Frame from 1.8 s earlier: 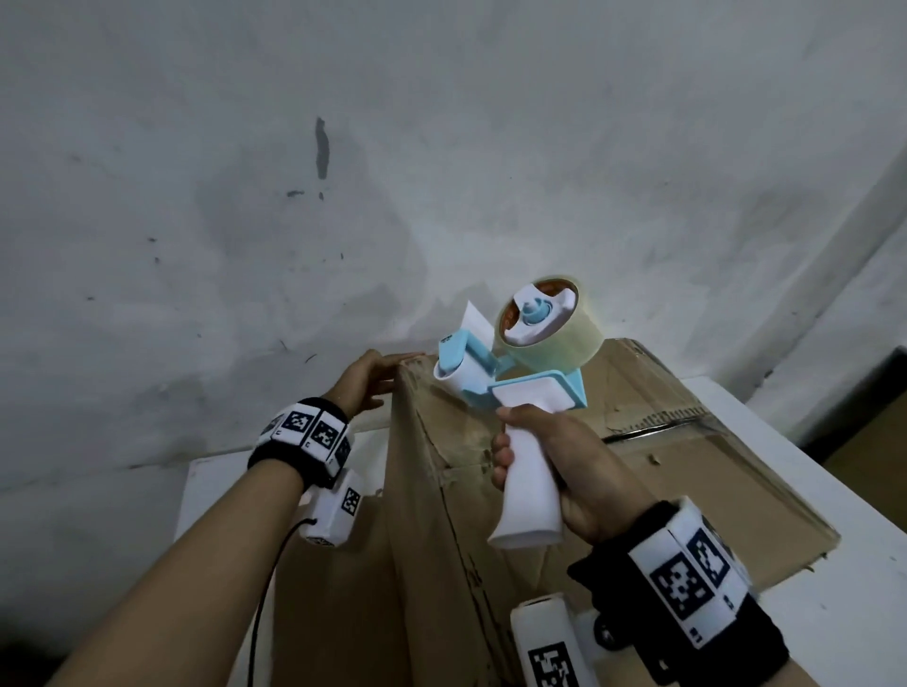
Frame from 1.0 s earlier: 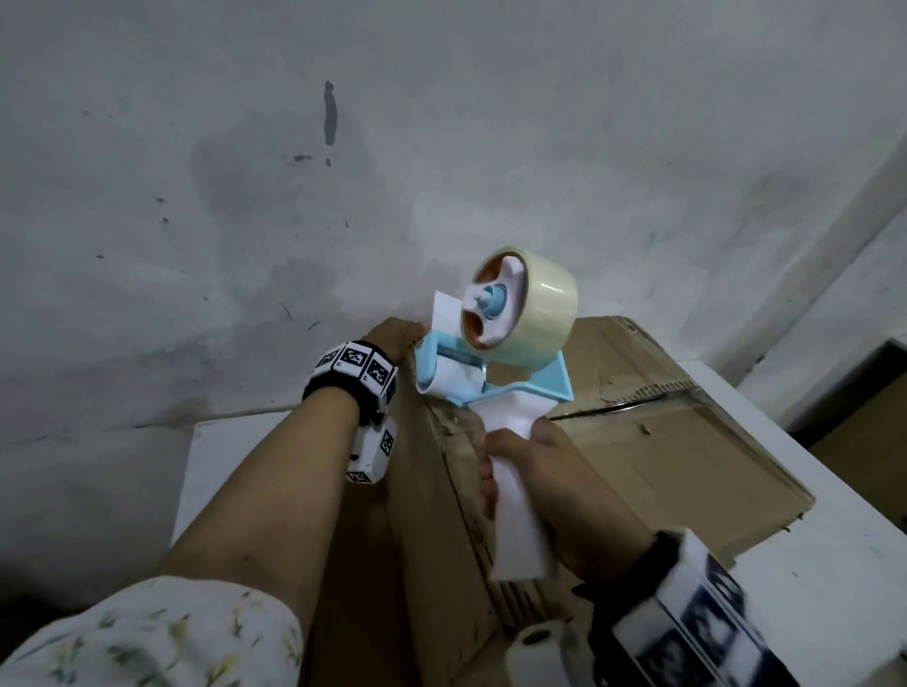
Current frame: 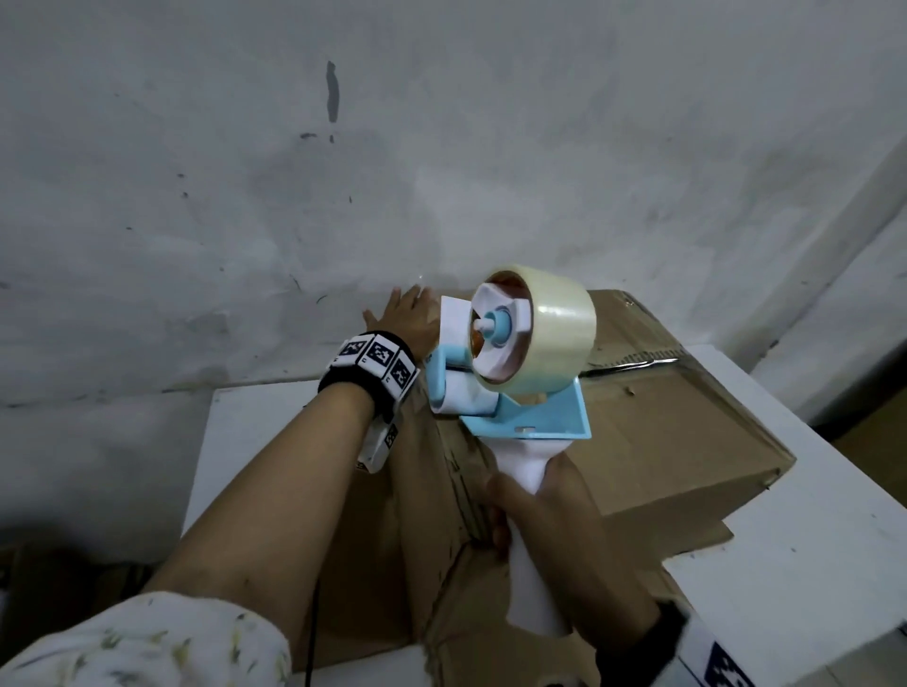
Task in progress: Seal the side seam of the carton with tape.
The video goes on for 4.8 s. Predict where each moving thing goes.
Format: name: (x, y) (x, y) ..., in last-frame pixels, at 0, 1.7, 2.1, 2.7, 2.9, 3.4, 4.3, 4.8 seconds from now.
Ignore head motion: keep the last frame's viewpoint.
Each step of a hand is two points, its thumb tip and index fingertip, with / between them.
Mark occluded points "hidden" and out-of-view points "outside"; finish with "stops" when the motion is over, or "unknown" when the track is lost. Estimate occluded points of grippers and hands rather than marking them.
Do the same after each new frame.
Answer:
blue and white tape dispenser: (517, 397) hidden hidden (647, 630) (650, 626) (679, 671) outside outside
left hand: (440, 321)/(428, 292) (450, 384)/(442, 342) unknown

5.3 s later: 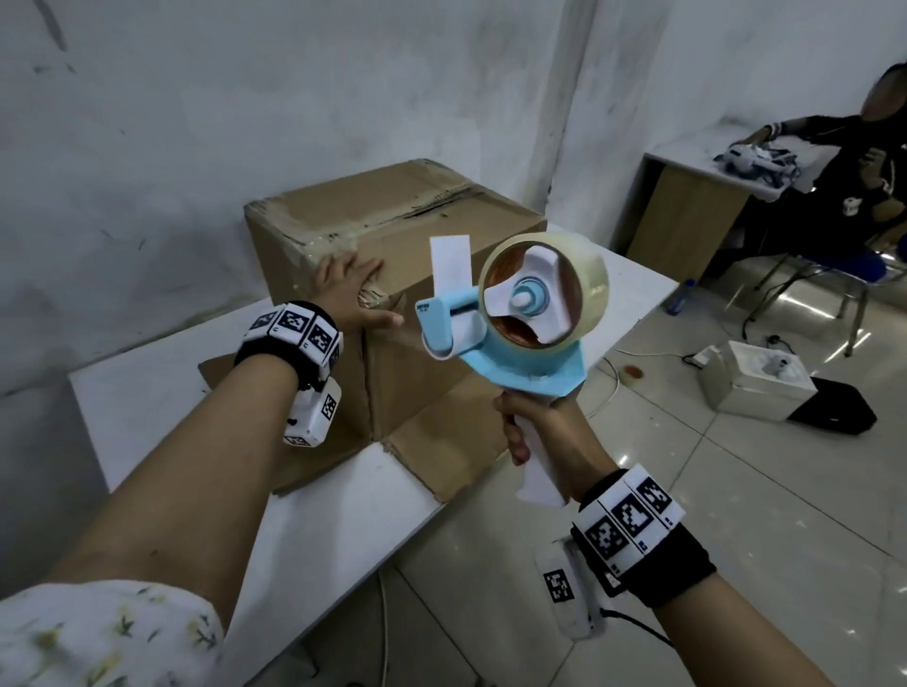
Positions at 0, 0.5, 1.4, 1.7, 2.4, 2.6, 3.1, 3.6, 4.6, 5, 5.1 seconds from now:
blue and white tape dispenser: (522, 340) (481, 375) (464, 373) (472, 388) (457, 382) (458, 390) (483, 406) (473, 230) (387, 225) (413, 210) (410, 211)
left hand: (399, 319)/(377, 255) (394, 287)/(381, 261) (406, 304)/(378, 258) (403, 311)/(380, 261) (395, 302)/(376, 255) (402, 315)/(378, 260) (401, 307)/(377, 258) (396, 327)/(361, 263) (324, 351)/(290, 323) (376, 284)/(338, 259) (375, 283)/(334, 258)
right hand: (492, 404)/(508, 416) (470, 434)/(481, 444) (444, 428)/(459, 431) (447, 438)/(458, 446) (446, 431)/(469, 432) (441, 435)/(456, 446) (469, 458)/(483, 465) (445, 281)/(456, 263) (368, 268)/(377, 262) (375, 247)/(383, 236) (374, 245)/(381, 226)

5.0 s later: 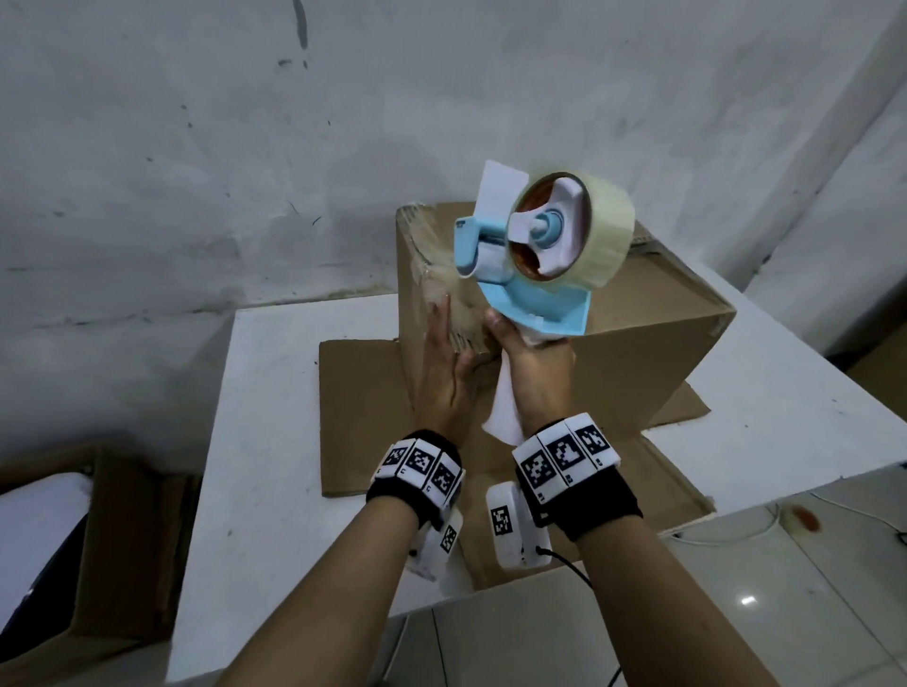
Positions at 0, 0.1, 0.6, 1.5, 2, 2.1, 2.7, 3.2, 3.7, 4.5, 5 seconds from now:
blue and white tape dispenser: (539, 272) (532, 272) (525, 258) (506, 206) (482, 101) (468, 116) (432, 133) (451, 127) (459, 64) (612, 251) (860, 305)
left hand: (468, 342)/(443, 298) (468, 340)/(440, 295) (453, 301)/(431, 261) (444, 274)/(429, 231) (442, 229)/(434, 206) (435, 213)/(431, 198) (412, 207)/(423, 205) (420, 197)/(405, 212) (408, 236)/(410, 229) (504, 321)/(489, 304) (779, 333)/(779, 340)
right hand: (477, 304)/(492, 293) (476, 302)/(492, 282) (482, 293)/(495, 284) (472, 234)/(473, 244) (454, 147)/(460, 160) (446, 163)/(452, 172) (422, 180)/(433, 182) (430, 161)/(445, 179) (441, 146)/(450, 150) (575, 320)/(586, 319) (768, 360)/(799, 375)

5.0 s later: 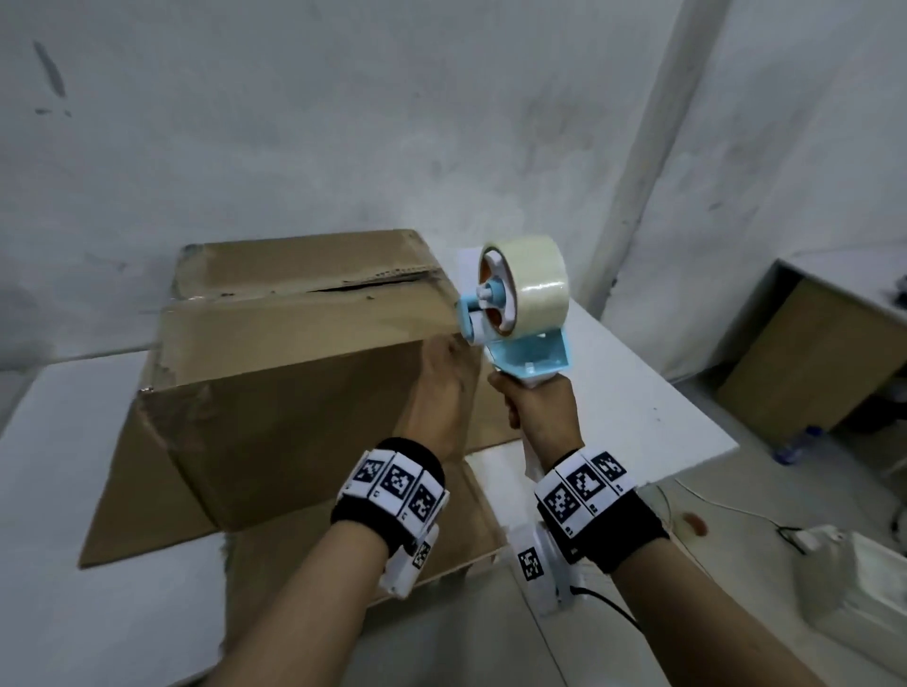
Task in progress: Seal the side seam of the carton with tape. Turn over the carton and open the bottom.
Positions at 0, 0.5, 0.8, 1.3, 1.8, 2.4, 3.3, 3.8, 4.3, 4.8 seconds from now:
blue and white tape dispenser: (519, 319) (582, 336) (596, 335) (553, 354) (544, 355) (551, 346) (550, 358) stops
brown cardboard carton: (305, 375) (305, 375) (305, 375) (305, 375) (305, 375) (305, 375) (305, 375) (321, 375) (314, 365) (310, 339)
left hand: (462, 350)/(469, 357) (552, 362)/(571, 381) (573, 361)/(566, 372) unknown
right hand: (485, 376)/(500, 389) (556, 363)/(563, 376) (568, 373)/(573, 371) (571, 384)/(576, 378) (549, 381)/(553, 369) (562, 376)/(558, 370) (405, 297)/(394, 278) (414, 356)/(410, 319) (436, 393)/(450, 366) (454, 322)/(472, 280)

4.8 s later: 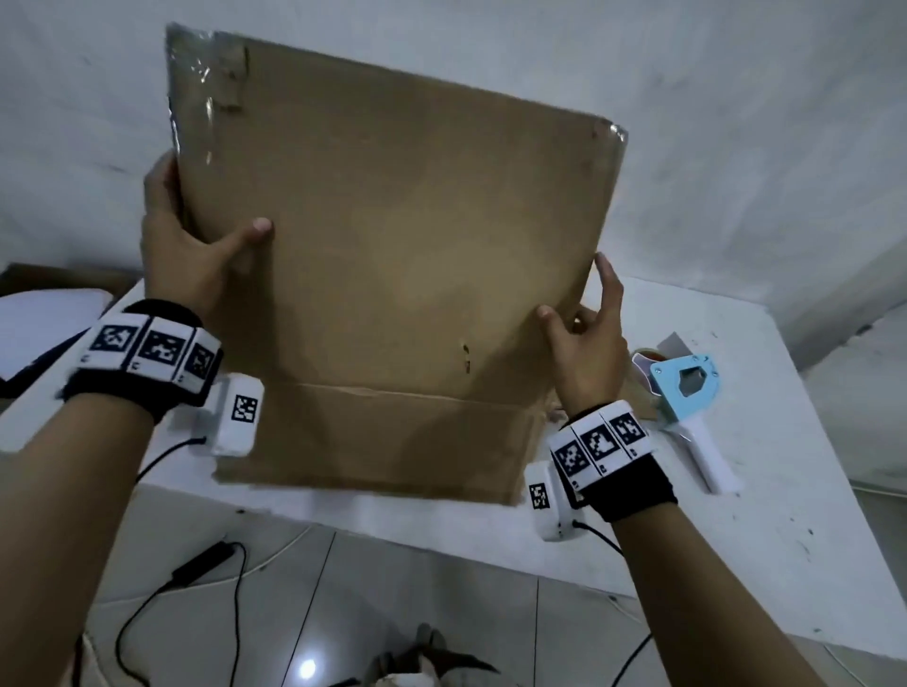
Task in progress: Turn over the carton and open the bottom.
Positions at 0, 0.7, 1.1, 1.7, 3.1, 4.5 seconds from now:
brown cardboard carton: (397, 255) (385, 259) (351, 233) (374, 239) (386, 256) (400, 247)
left hand: (264, 220)/(184, 157) (266, 287)/(186, 259) (217, 307)/(131, 213) (276, 252)/(214, 174) (98, 121)/(170, 120) (211, 171)/(176, 94)
right hand: (546, 302)/(600, 256) (525, 305)/(546, 308) (473, 269)/(517, 229) (482, 267)/(501, 197) (509, 288)/(524, 273) (523, 246)/(520, 186)

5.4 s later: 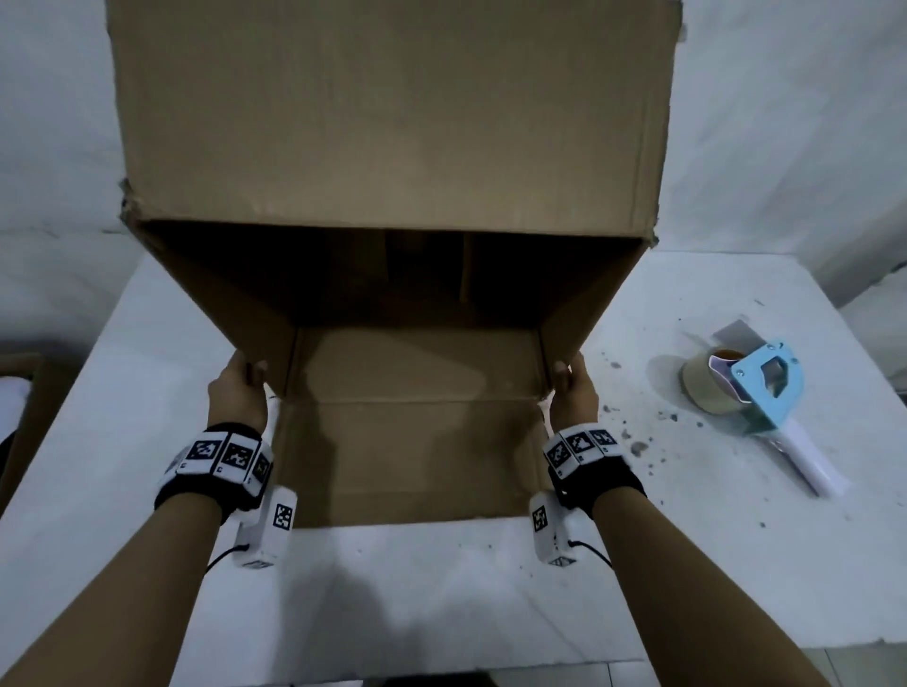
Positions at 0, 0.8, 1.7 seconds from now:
brown cardboard carton: (404, 269) (375, 341) (388, 251)
left hand: (253, 368)/(257, 365) (121, 335)/(65, 292) (266, 280)/(154, 216)
right hand: (562, 364)/(556, 348) (630, 305)/(639, 272) (522, 292)/(574, 239)

